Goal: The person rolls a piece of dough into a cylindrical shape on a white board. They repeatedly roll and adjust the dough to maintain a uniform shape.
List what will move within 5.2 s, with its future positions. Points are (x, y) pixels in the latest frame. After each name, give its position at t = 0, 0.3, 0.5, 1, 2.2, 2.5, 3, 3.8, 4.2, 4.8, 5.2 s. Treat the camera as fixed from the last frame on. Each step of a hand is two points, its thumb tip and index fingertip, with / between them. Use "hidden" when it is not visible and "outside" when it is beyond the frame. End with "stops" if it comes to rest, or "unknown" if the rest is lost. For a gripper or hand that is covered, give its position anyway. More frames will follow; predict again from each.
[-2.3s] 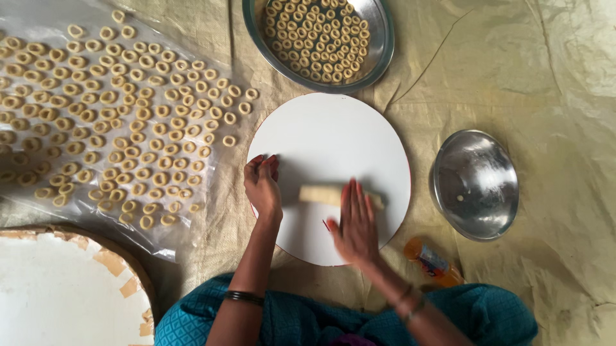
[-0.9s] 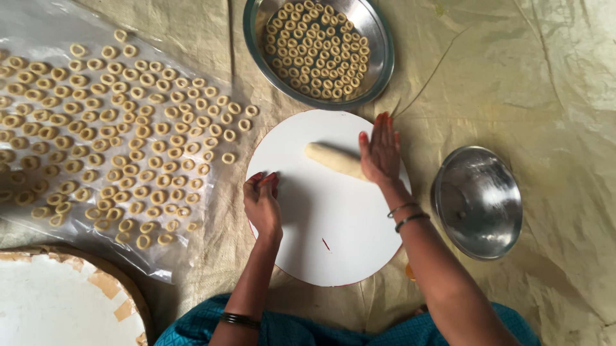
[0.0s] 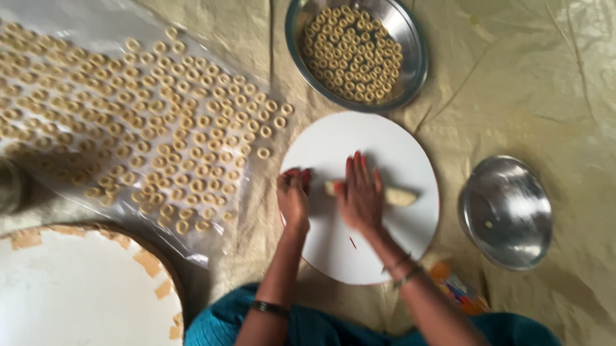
pale piece of dough: (371, 193) (367, 162) (368, 177) (368, 211) (369, 194) (366, 168) (366, 210) (370, 207) (368, 215) (369, 187) (365, 217)
right hand: (336, 182)/(351, 156) (336, 124)/(363, 101) (334, 161)/(357, 135) (324, 217)/(344, 186) (316, 184)/(329, 156) (316, 133)/(333, 106) (343, 221)/(346, 186) (342, 213)/(361, 177) (342, 226)/(361, 191) (341, 177)/(346, 149) (372, 224)/(379, 192)

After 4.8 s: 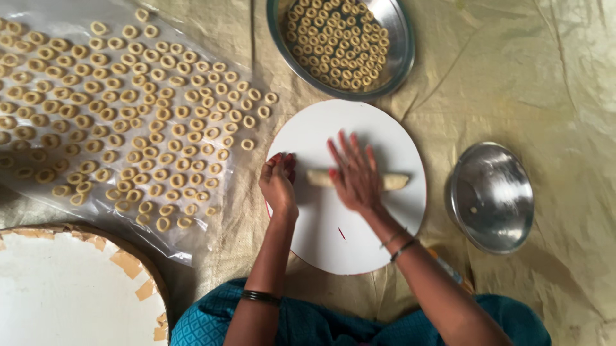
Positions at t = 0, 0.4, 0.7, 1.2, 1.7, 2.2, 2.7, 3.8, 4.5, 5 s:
pale piece of dough: (357, 180) (354, 209) (355, 177) (356, 193) (358, 202) (356, 171) (355, 205) (357, 201) (354, 174) (359, 196)
right hand: (329, 170)/(333, 141) (361, 217)/(367, 184) (361, 150)/(377, 124) (362, 186)/(367, 161) (317, 217)/(334, 184) (318, 148)/(344, 122) (352, 218)/(361, 187) (376, 212)/(374, 182) (380, 150)/(382, 128) (341, 206)/(351, 173)

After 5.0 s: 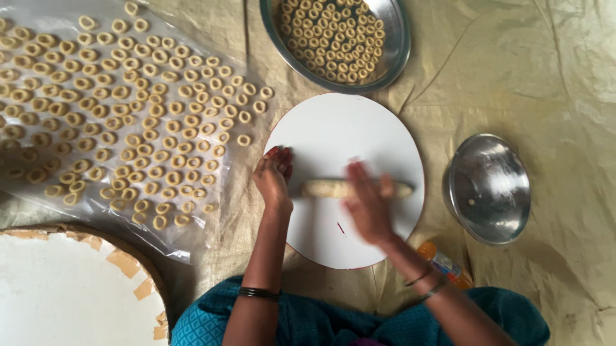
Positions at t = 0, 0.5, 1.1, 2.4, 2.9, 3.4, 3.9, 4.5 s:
pale piece of dough: (357, 189) (354, 156) (356, 195) (353, 221) (353, 221) (352, 217) (380, 220) (388, 200)
left hand: (273, 155)/(279, 150) (272, 155)/(278, 150) (277, 173)/(275, 167) (291, 235)/(234, 213) (329, 231)/(287, 205) (325, 230)/(305, 207) (347, 235)/(327, 217) (368, 224)/(352, 192)
right hand: (339, 200)/(349, 167) (306, 130)/(313, 102) (328, 217)/(337, 190) (366, 244)/(399, 221) (397, 227)/(419, 196) (378, 217)/(379, 195) (404, 235)/(411, 209) (406, 219)/(412, 202)

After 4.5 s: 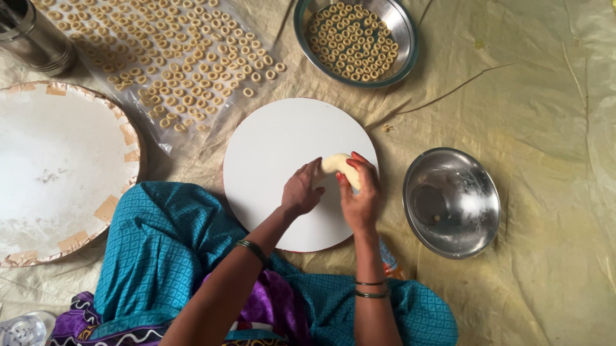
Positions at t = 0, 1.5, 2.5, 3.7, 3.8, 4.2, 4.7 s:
pale piece of dough: (339, 164) (342, 162) (312, 172) (321, 172) (318, 161) (314, 148) (314, 188)
left hand: (323, 190)/(318, 158) (344, 174)/(342, 141) (354, 162)/(348, 137) (336, 175)/(319, 148) (333, 146)/(313, 120) (330, 135)/(312, 101) (333, 208)/(321, 174)
right hand: (340, 173)/(349, 160) (374, 178)/(358, 165) (359, 188)/(365, 178) stops

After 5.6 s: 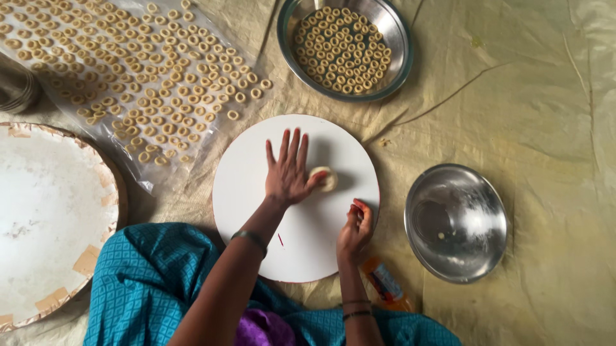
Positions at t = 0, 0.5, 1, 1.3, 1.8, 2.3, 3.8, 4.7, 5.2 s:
pale piece of dough: (310, 180) (306, 214) (306, 166) (306, 181) (301, 181) (300, 210) (298, 212) (300, 171) (297, 210)
left hand: (325, 174)/(302, 137) (314, 227)/(296, 188) (308, 133)/(282, 102) (321, 179)/(319, 146) (350, 153)/(332, 126) (343, 228)/(339, 197) (340, 235)/(332, 201) (351, 148)/(339, 111) (340, 235)/(335, 200)

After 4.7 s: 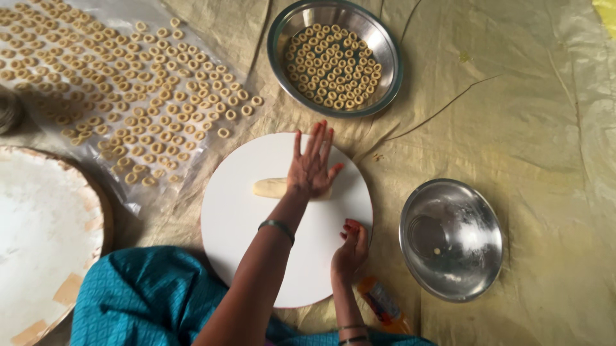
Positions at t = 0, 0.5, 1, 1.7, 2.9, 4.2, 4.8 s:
pale piece of dough: (293, 189) (290, 229) (290, 199) (292, 216) (291, 195) (290, 202) (287, 189)
left hand: (343, 165)/(330, 128) (334, 254)/(328, 218) (343, 191)/(327, 154) (338, 235)/(330, 198) (326, 196)/(304, 161) (314, 209)/(291, 172) (306, 173)/(281, 143)

